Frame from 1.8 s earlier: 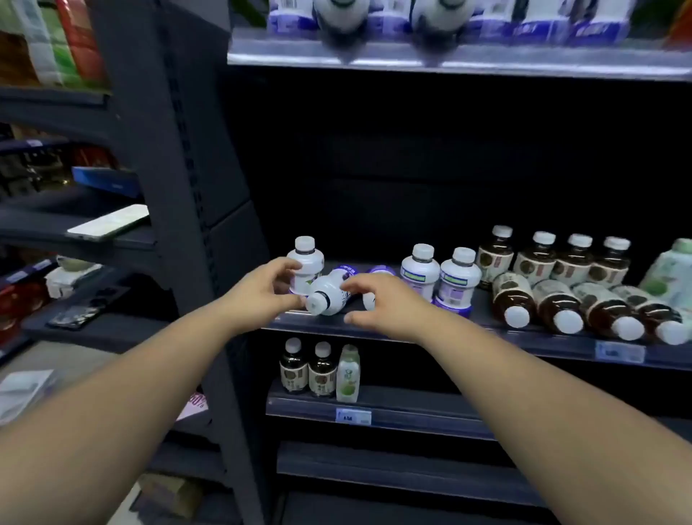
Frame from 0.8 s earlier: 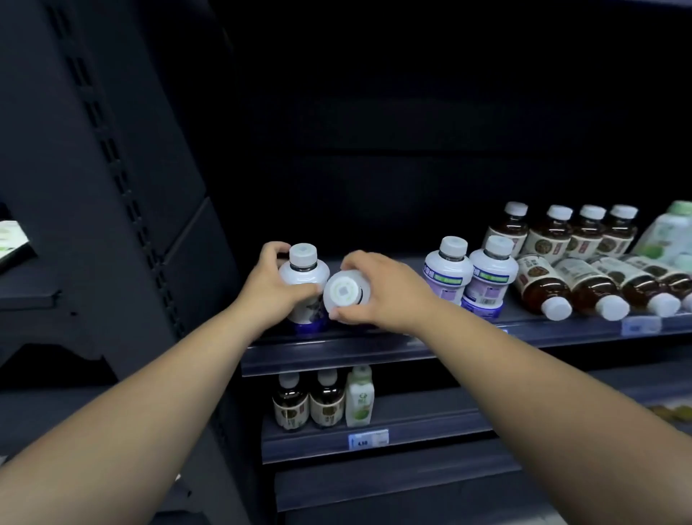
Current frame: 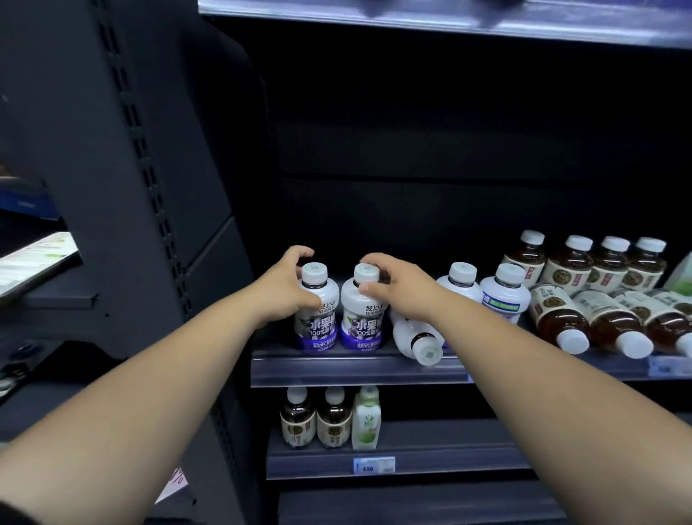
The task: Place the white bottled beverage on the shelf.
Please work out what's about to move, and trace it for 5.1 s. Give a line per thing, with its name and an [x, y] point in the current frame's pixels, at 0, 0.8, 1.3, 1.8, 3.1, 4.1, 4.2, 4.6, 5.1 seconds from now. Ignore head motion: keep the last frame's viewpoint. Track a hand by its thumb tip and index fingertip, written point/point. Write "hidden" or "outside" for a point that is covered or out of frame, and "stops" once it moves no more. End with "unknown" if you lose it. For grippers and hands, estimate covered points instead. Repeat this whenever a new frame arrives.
white bottle with purple label: [316, 308] [297, 309] [296, 311] [286, 300] stops
white bottle with purple label: [363, 308] [342, 309] [340, 309] [345, 311] [341, 309] [315, 292] stops
white bottle with purple label: [416, 338] [416, 338] [416, 338] [416, 338] [389, 309] [395, 316] stops
white bottle with purple label: [460, 287] [460, 287] [460, 287] [460, 287] [460, 287] [460, 287] [460, 287] [464, 307] [449, 309]
white bottle with purple label: [505, 294] [505, 294] [505, 294] [505, 294] [505, 294] [505, 294] [505, 294] [505, 308] [499, 308]
left hand: [324, 307]/[315, 255] [298, 303]/[300, 262] [311, 301]/[306, 263] [365, 283]/[357, 248] [356, 271]/[342, 264] [430, 269]/[420, 247] [455, 273]/[445, 251] [473, 281]/[476, 260] [472, 282]/[456, 268]
right hand: [362, 286]/[358, 268] [341, 286]/[337, 263] [343, 283]/[340, 266] [380, 303]/[386, 268] [385, 275]/[387, 266] [462, 267]/[465, 252] [485, 270]/[485, 252] [512, 278]/[501, 264] [493, 280]/[504, 277]

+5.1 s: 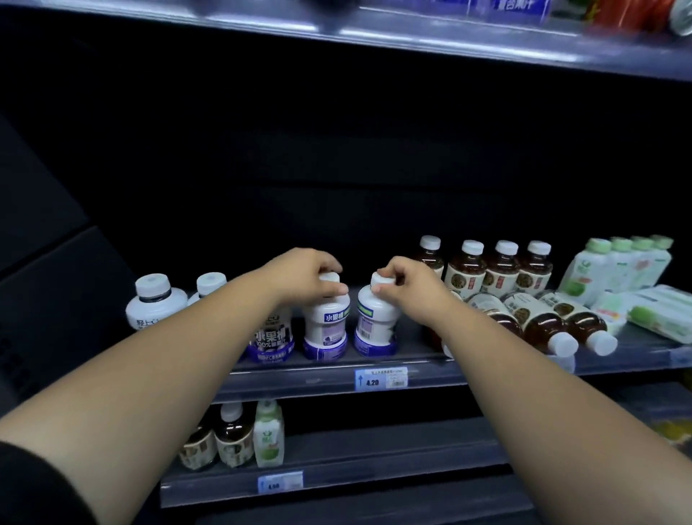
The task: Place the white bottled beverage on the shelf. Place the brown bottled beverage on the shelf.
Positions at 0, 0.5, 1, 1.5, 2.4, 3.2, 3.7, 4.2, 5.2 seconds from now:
white bottle with purple label: [327, 318] [316, 318] [318, 319] [318, 318] [288, 306] stops
white bottle with purple label: [377, 315] [382, 316] [368, 318] [367, 317] [398, 315] stops
brown bottle with white cap: [428, 260] [428, 260] [428, 260] [428, 260] [428, 260] [429, 271] [421, 275] [418, 277] [416, 257]
left hand: [346, 290]/[338, 275] [325, 292]/[327, 270] [333, 295]/[323, 277] [332, 292]/[328, 274] [408, 277]/[403, 251] [444, 252]/[436, 226] [437, 250]/[435, 239] [432, 249]/[430, 244] [482, 240]/[474, 223]
right hand: [370, 288]/[381, 283] [379, 288]/[386, 284] [359, 288]/[375, 283] [360, 291]/[363, 273] [425, 282]/[427, 260] [477, 252]/[476, 230] [462, 251]/[457, 240] [460, 250]/[450, 238] [498, 237]/[491, 220]

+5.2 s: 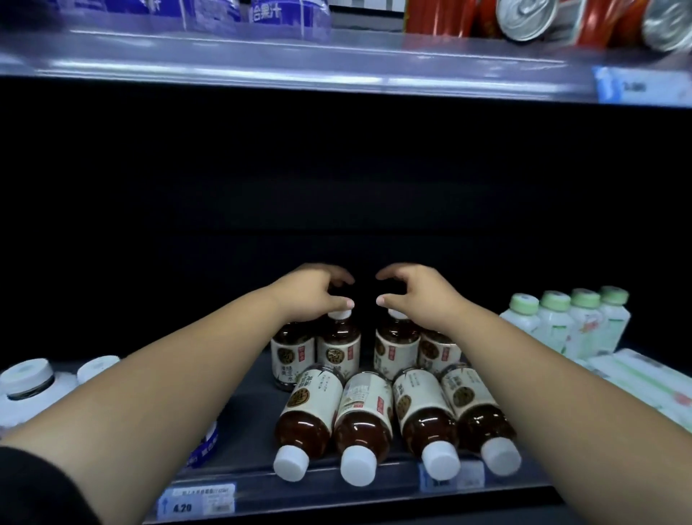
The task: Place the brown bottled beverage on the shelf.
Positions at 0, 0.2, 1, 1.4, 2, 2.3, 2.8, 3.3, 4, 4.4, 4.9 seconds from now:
brown bottle with white cap: [439, 350] [439, 350] [427, 340] [426, 340] [426, 326] stops
brown bottle with white cap: [307, 418] [307, 418] [307, 418] [307, 418] [307, 418] [307, 421] [310, 413] [287, 407] [282, 405] stops
brown bottle with white cap: [363, 423] [363, 423] [363, 423] [363, 423] [363, 423] [354, 426] [361, 420] [349, 409] [339, 401] [332, 404] [336, 406]
left hand: [355, 303]/[356, 279] [387, 312]/[392, 287] [396, 316]/[381, 303] [398, 318]/[386, 291] [349, 377]/[343, 335] [311, 479]/[312, 413] [292, 476]/[302, 417] [298, 368]/[292, 352] [289, 373]/[298, 348] [285, 373]/[284, 351] [292, 377]/[283, 351]
right hand: [377, 297]/[376, 275] [415, 304]/[416, 280] [418, 318]/[412, 298] [415, 324]/[412, 294] [376, 375]/[378, 335] [327, 466]/[336, 409] [349, 486]/[341, 417] [332, 375]/[348, 370] [330, 383]/[330, 338] [325, 375]/[326, 339] [331, 372]/[328, 350]

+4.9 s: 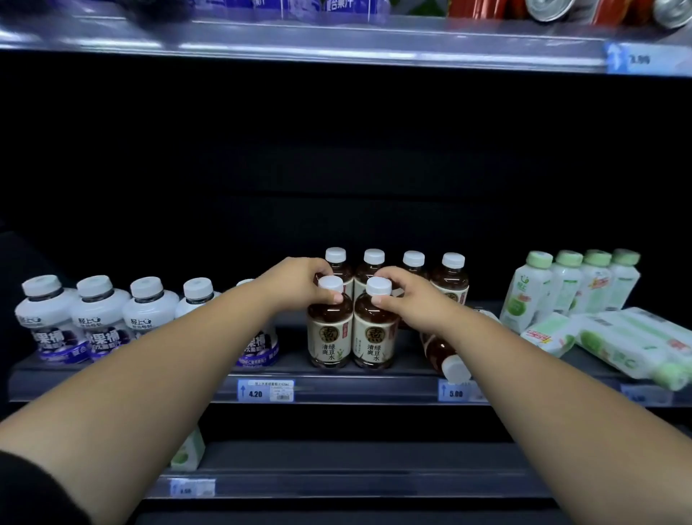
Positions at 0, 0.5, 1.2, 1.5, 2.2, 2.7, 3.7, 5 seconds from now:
brown bottle with white cap: [446, 355] [446, 355] [446, 355] [446, 355] [446, 355] [448, 343] [440, 329] [416, 328]
brown bottle with white cap: [487, 318] [487, 318] [487, 318] [487, 318] [487, 318] [498, 343] [502, 330] [467, 327]
left hand: [342, 299]/[333, 282] [352, 254]/[340, 238] [344, 265]/[346, 255] [342, 265]/[346, 260] [407, 280]/[410, 260] [476, 385]/[459, 350] [471, 300]/[455, 287] [434, 295]/[440, 283]
right hand: [372, 298]/[370, 282] [380, 252]/[381, 233] [366, 260]/[360, 253] [364, 263]/[358, 256] [421, 285]/[417, 269] [488, 364]/[505, 339] [493, 302]/[506, 298] [470, 297]/[464, 285]

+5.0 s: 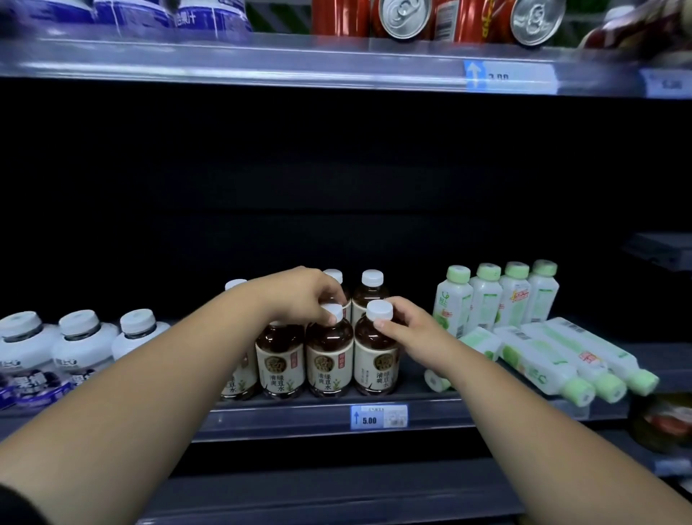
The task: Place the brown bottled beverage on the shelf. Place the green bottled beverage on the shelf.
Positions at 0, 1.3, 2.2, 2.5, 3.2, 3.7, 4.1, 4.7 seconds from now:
brown bottle with white cap: [333, 284] [336, 300] hidden hidden [324, 294] stops
brown bottle with white cap: [370, 291] [374, 295] hidden hidden [462, 311] stops
brown bottle with white cap: [330, 352] [436, 349] stops
pale bottle with green cap: [452, 301] [452, 301] [452, 301] [452, 301] [459, 306] [445, 306] [453, 306] [492, 297]
left hand: [335, 319]/[344, 306] [342, 294]/[346, 285] [436, 290]/[440, 269] [459, 285]/[463, 266] [460, 286]/[462, 266] [448, 283]/[435, 269] [457, 286]/[441, 267] [487, 336]/[468, 302]
right hand: [373, 320]/[369, 307] [369, 286]/[364, 284] [435, 296]/[432, 280] [495, 287]/[493, 277] [476, 270]/[479, 261] [469, 278]/[464, 264] [467, 281]/[455, 263] [523, 322]/[524, 298]

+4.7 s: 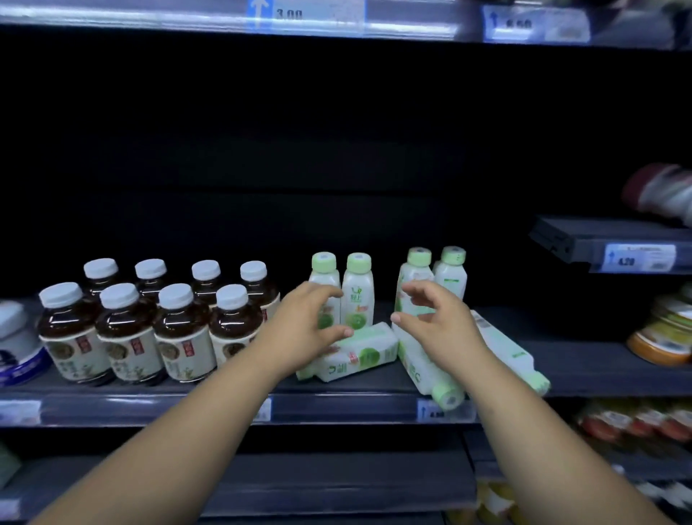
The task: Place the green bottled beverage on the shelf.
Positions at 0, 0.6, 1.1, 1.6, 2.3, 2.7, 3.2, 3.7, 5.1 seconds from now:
pale bottle with green cap: [324, 290] [324, 290] [324, 290] [324, 290] [324, 290] [320, 272] [312, 275] hidden [355, 289]
pale bottle with green cap: [358, 291] [358, 291] [358, 291] [358, 291] [358, 291] [356, 274] [349, 279] hidden [391, 302]
pale bottle with green cap: [355, 353] [354, 353] [347, 343] [333, 339] [315, 341] stops
pale bottle with green cap: [427, 371] [422, 358] [412, 345] [378, 336] [358, 341] stops
pale bottle with green cap: [456, 357] [456, 357] [456, 357] [456, 357] [456, 357] [456, 357] [456, 357] [456, 357] [468, 347]
left hand: [351, 329]/[343, 290] [328, 377]/[316, 357] [347, 328]/[323, 307] [347, 305]/[340, 291] [322, 313]/[315, 289] [332, 271]/[334, 248] [320, 284]/[327, 272] [413, 254]/[415, 233] [491, 359]/[470, 348]
right hand: [393, 315]/[399, 288] [420, 391]/[444, 381] [415, 339]/[445, 329] [370, 294]/[376, 287] [348, 299]/[354, 294] [352, 262]/[351, 247] [344, 275]/[341, 265] [423, 275]/[422, 256] [521, 356]/[559, 339]

